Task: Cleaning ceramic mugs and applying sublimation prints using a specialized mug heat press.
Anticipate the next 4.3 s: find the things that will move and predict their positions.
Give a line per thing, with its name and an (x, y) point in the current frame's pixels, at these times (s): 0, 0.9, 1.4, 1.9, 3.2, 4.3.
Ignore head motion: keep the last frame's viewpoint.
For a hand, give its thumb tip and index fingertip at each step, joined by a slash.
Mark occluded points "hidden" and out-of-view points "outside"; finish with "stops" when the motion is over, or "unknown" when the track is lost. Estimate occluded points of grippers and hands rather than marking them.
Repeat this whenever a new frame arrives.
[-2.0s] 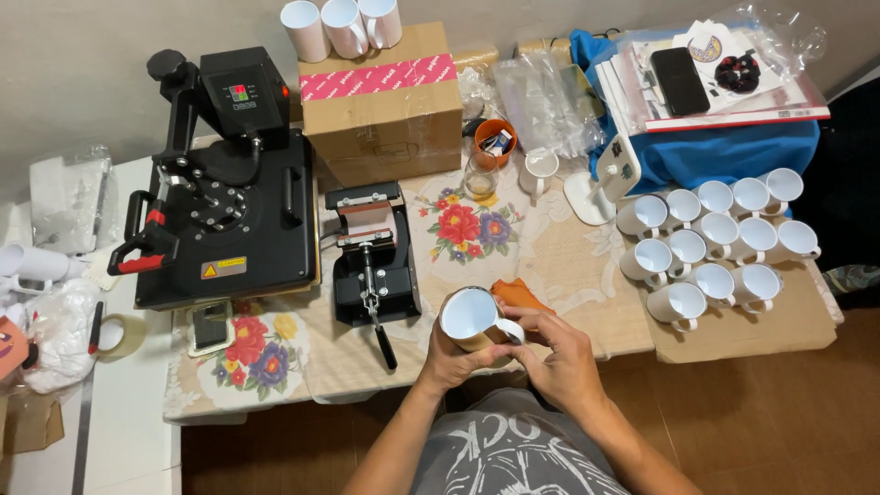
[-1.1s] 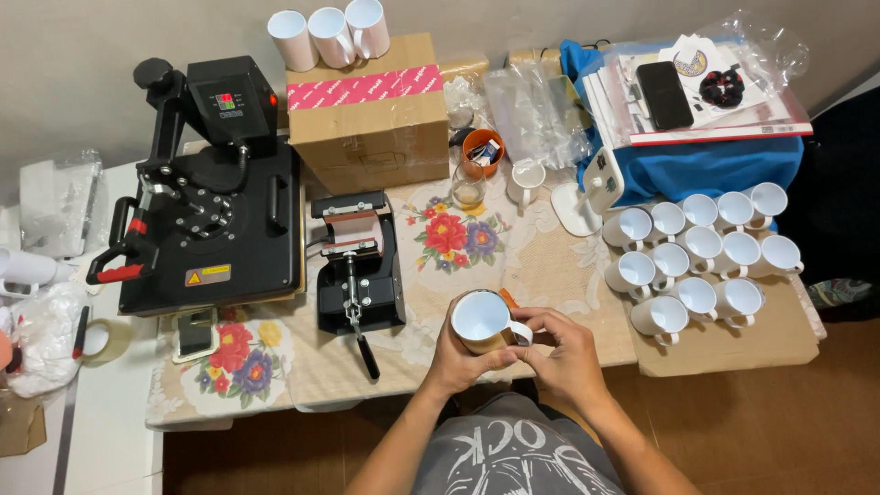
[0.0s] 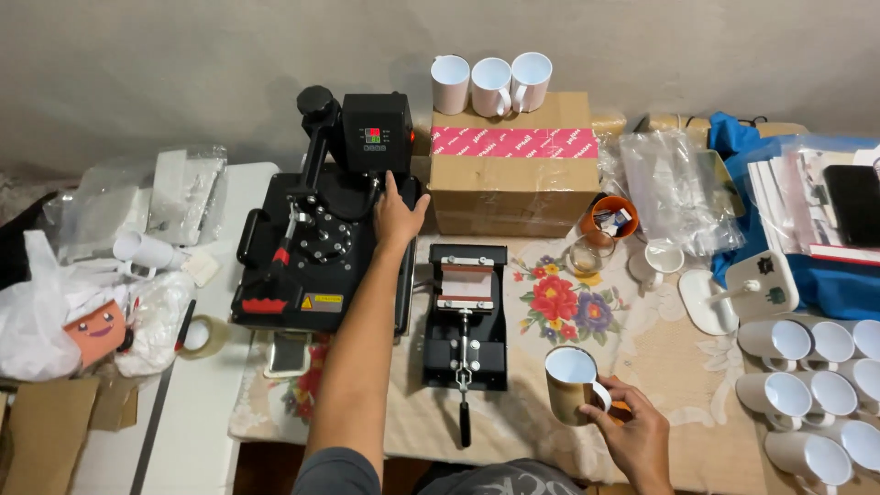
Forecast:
white mug wrapped in transfer paper: (572, 382) (557, 357) (525, 292) (504, 282) (459, 282) (469, 276)
black mug press lever handle: (465, 424) (465, 424) (461, 413) (461, 423) (460, 435) (462, 379)
left hand: (426, 196)/(387, 170) (436, 234)/(418, 216) (467, 415)/(449, 409) (482, 428)/(458, 410) (481, 449)/(463, 454) (471, 361)/(453, 351)
right hand: (584, 407)/(601, 409) (567, 378)/(585, 374) (534, 294)/(540, 291) (495, 294)/(516, 289) (454, 291)/(464, 280) (602, 384)/(626, 367)

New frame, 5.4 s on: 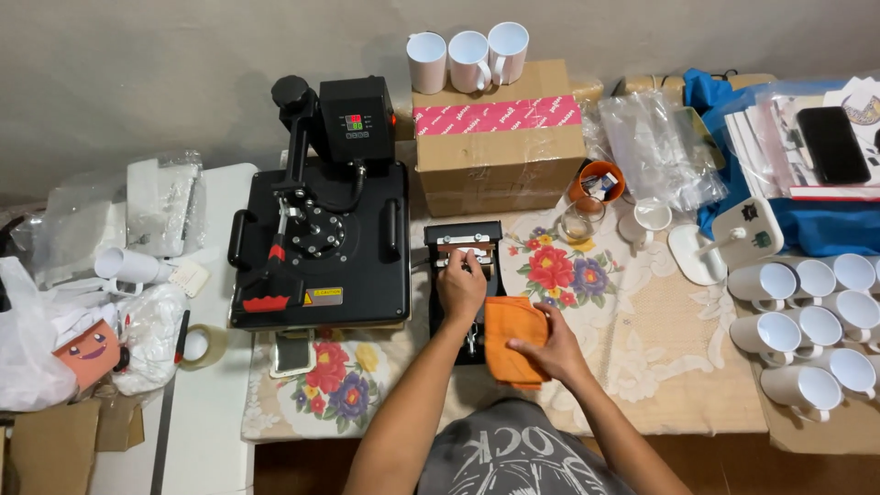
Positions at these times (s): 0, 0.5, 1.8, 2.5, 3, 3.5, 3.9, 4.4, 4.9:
orange cloth: (514, 340) (483, 334) (505, 327) stops
right hand: (507, 343)/(537, 302) (481, 352)/(484, 308) (473, 375)/(479, 306) (484, 355)/(480, 316) (482, 353)/(483, 320) stops

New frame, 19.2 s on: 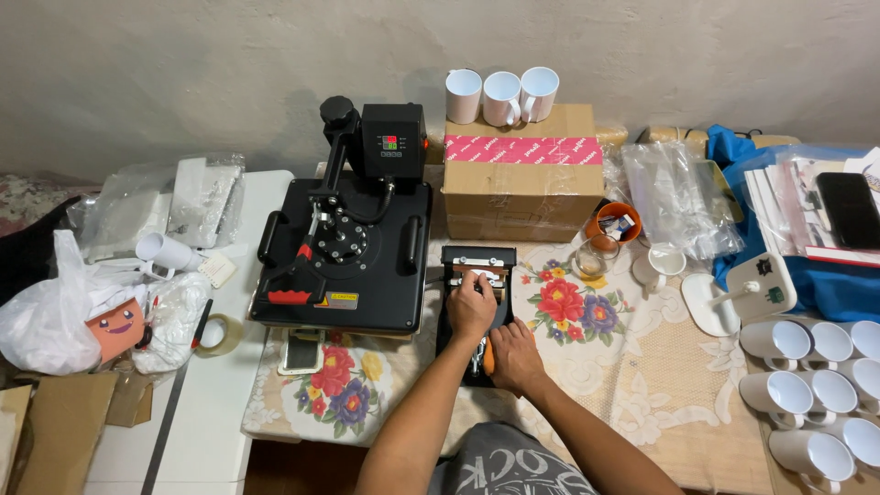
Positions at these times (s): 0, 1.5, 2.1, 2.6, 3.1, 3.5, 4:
left hand: (482, 275)/(481, 285) (485, 276)/(484, 286) (483, 275)/(482, 286) (486, 276)/(484, 288) (493, 281)/(490, 300) stops

